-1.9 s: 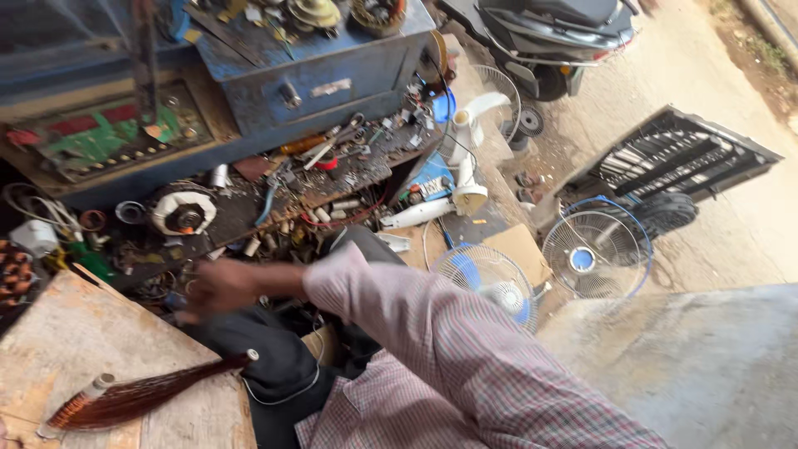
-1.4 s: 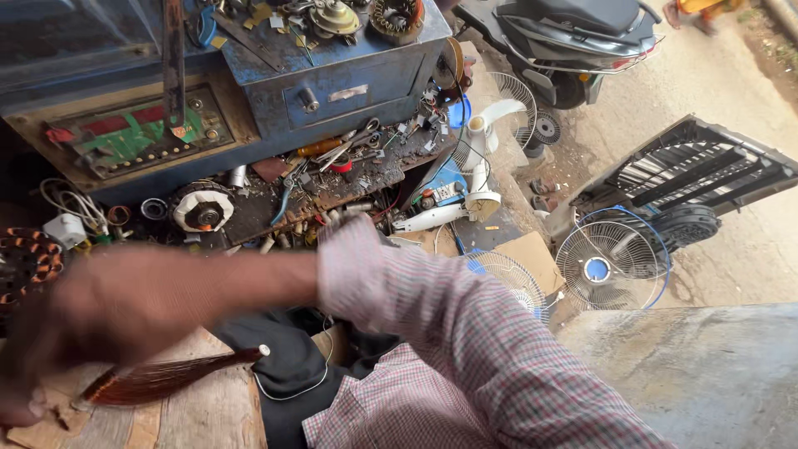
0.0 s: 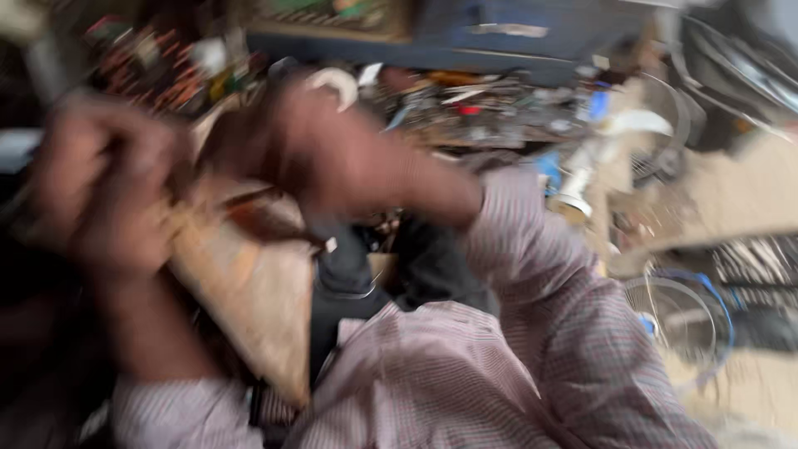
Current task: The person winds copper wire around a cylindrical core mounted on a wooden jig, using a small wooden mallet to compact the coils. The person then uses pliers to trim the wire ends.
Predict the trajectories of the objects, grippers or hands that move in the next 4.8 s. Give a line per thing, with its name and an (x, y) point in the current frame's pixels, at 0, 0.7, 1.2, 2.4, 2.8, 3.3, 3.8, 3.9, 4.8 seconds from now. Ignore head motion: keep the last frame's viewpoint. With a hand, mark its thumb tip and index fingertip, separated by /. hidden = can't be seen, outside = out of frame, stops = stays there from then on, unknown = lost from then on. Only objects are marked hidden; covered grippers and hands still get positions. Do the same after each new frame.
plywood winding board with pegs: (249, 274) (221, 275) (221, 275) (224, 255) (245, 266) (235, 230) (234, 223) (233, 218) (234, 225)
copper wire coil: (268, 222) (259, 223) (279, 216) (259, 226) (268, 233) (250, 229) (247, 225) (246, 225) (253, 225)
left hand: (129, 149)/(141, 155) (135, 132)/(183, 177) (132, 135)/(184, 175) (111, 153)/(129, 158) (168, 193)/(172, 187) (152, 216)/(154, 197) (106, 158)/(134, 176) (105, 155)/(134, 174) (115, 158)/(141, 174)
right hand: (307, 208)/(267, 184) (270, 159)/(274, 157) (356, 292)/(354, 292) (346, 275)/(330, 265) (224, 183)/(210, 166) (322, 317)/(323, 310) (311, 225)/(314, 221) (329, 259)/(326, 254) (333, 312)/(331, 309)

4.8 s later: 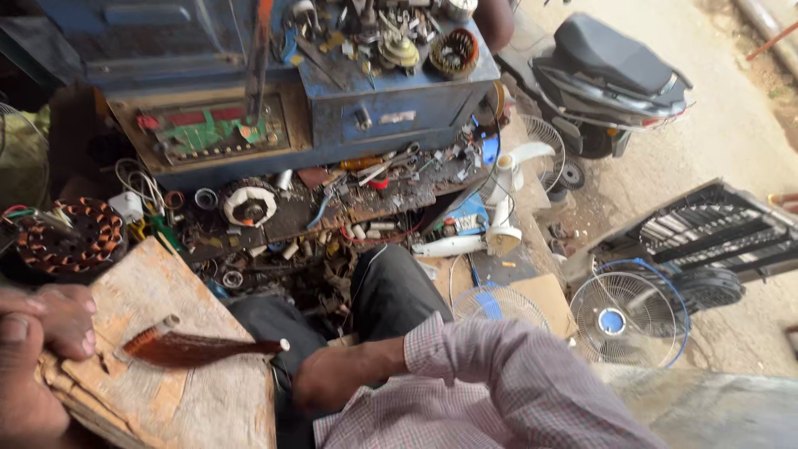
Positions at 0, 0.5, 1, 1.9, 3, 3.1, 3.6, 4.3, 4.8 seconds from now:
plywood winding board with pegs: (165, 355) (172, 356) (147, 301) (141, 410) (147, 396) (147, 403) (143, 418) (150, 412) (146, 403)
copper wire coil: (193, 350) (199, 349) (194, 350) (177, 352) (225, 327) (217, 332) (216, 329) (203, 339) (188, 339)
left hand: (24, 329)/(55, 336) (14, 332)/(54, 337) (12, 331)/(50, 339) (28, 296)/(73, 301) (2, 318)/(69, 335) (12, 315)/(74, 333) (8, 307)/(45, 303) (29, 306)/(85, 317) (20, 313)/(76, 325)
right hand: (298, 413)/(296, 411) (237, 313)/(257, 318) (194, 405)/(179, 397) (130, 287)/(129, 282) (306, 357)/(310, 354) (305, 380)/(311, 378) (206, 276)/(205, 270) (147, 259)/(150, 259) (286, 406)/(283, 403)

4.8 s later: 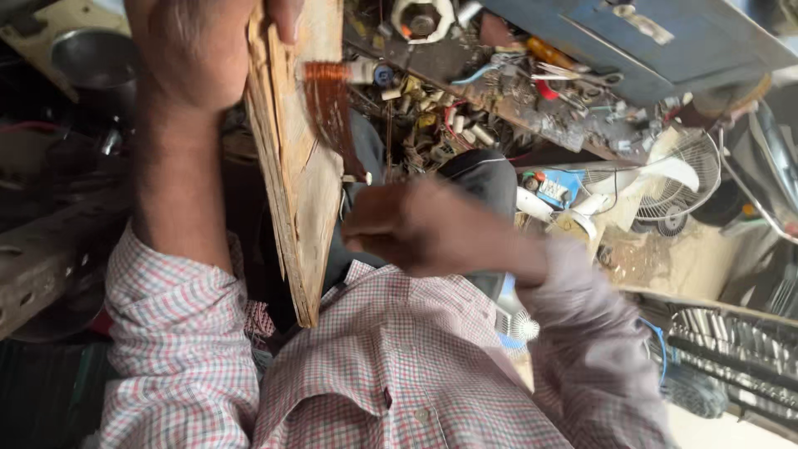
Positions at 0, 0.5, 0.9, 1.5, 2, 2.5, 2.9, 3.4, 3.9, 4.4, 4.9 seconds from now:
plywood winding board with pegs: (299, 156) (297, 148) (312, 164) (299, 145) (316, 157) (318, 161) (301, 148) (320, 154) (314, 150) (303, 152) (304, 147)
left hand: outside/(277, 23) outside/(272, 29) outside/(305, 25) outside/(269, 36) outside/(287, 21) outside/(298, 30) outside/(278, 28) outside outside/(305, 27) outside/(293, 33) outside/(279, 38)
right hand: (377, 242)/(375, 238) (366, 158)/(370, 157) (370, 184)/(384, 196) (362, 230)/(361, 231) (365, 117)/(364, 112) (374, 40)/(370, 28) (364, 199)/(368, 198) (366, 70)/(377, 85) (383, 213)/(383, 214) (383, 106)/(385, 111) (393, 150)/(385, 140)

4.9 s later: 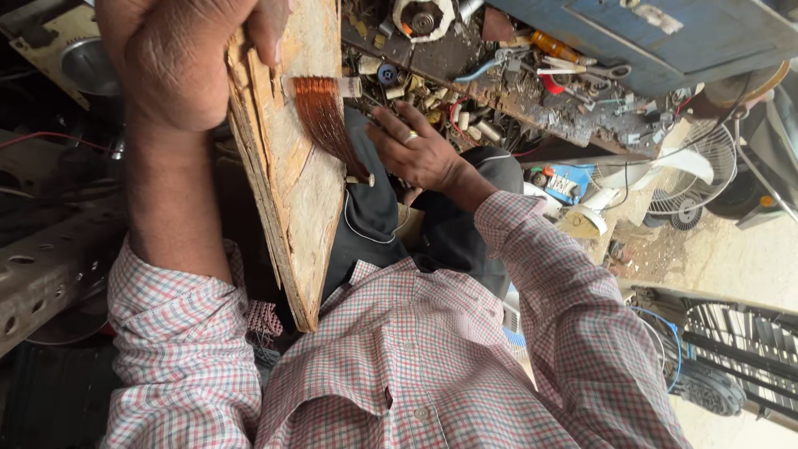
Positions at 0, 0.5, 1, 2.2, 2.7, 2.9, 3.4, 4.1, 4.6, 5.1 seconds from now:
left hand: outside/(265, 46) outside/(284, 43) outside/(247, 45) outside/(286, 25) outside/(273, 49) outside/(275, 29) outside/(272, 31) outside/(262, 27) outside/(234, 33) outside/(272, 32)
right hand: (393, 151)/(384, 141) (364, 271)/(375, 267) (367, 174)/(371, 178) (357, 41)/(355, 49) (369, 243)/(376, 242) (362, 41)/(371, 58) (364, 221)/(368, 220) (363, 239)/(369, 239) (366, 165)/(371, 168) unknown

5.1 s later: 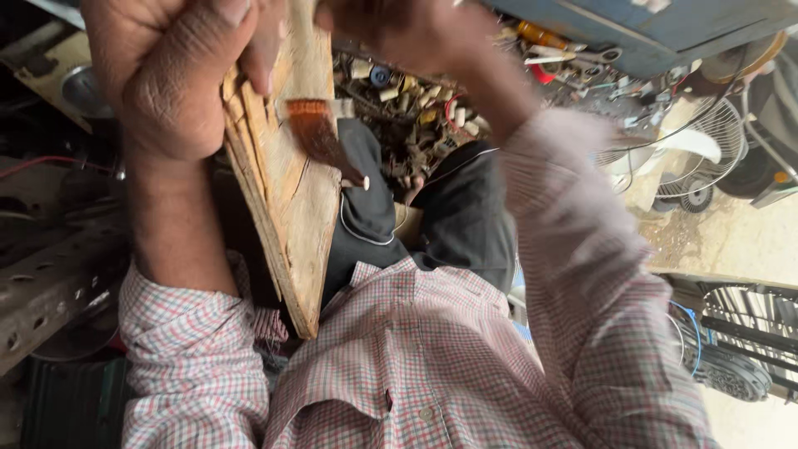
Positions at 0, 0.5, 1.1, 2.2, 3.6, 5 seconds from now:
plywood winding board with pegs: (289, 175) (277, 166) (272, 164) (275, 164) (273, 172) (294, 171)
left hand: outside/(258, 48) (198, 7)/(232, 53) outside/(234, 44) outside/(235, 53) outside/(227, 28) outside/(263, 11)

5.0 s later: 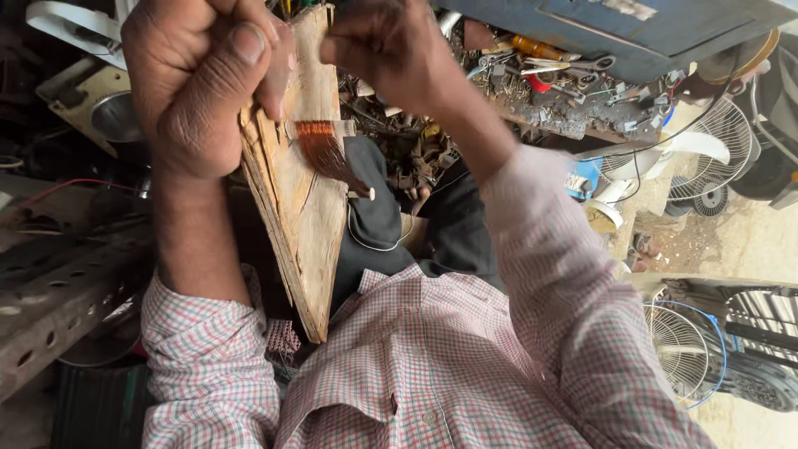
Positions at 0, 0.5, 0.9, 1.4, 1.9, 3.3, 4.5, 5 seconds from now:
plywood winding board with pegs: (299, 187) (282, 151) (446, 136) (443, 219) (448, 190) (444, 215) (435, 205) (440, 206)
copper wire coil: (325, 156) (311, 134) (466, 154) (457, 227) (482, 209) (470, 217) (453, 216) (460, 217)
left hand: (250, 28)/(269, 56) outside (276, 109)/(295, 116) (345, 207)/(344, 212) (361, 215)/(353, 218) (320, 241)/(318, 247) (331, 235)/(328, 240) (342, 233)/(340, 234)
right hand: (326, 65)/(332, 63) (375, 178)/(371, 179) (583, 132)/(574, 138) (567, 210)/(564, 208) (398, 236)/(391, 217) (389, 236)/(384, 229) (361, 273)/(357, 243) (355, 258)/(357, 234)

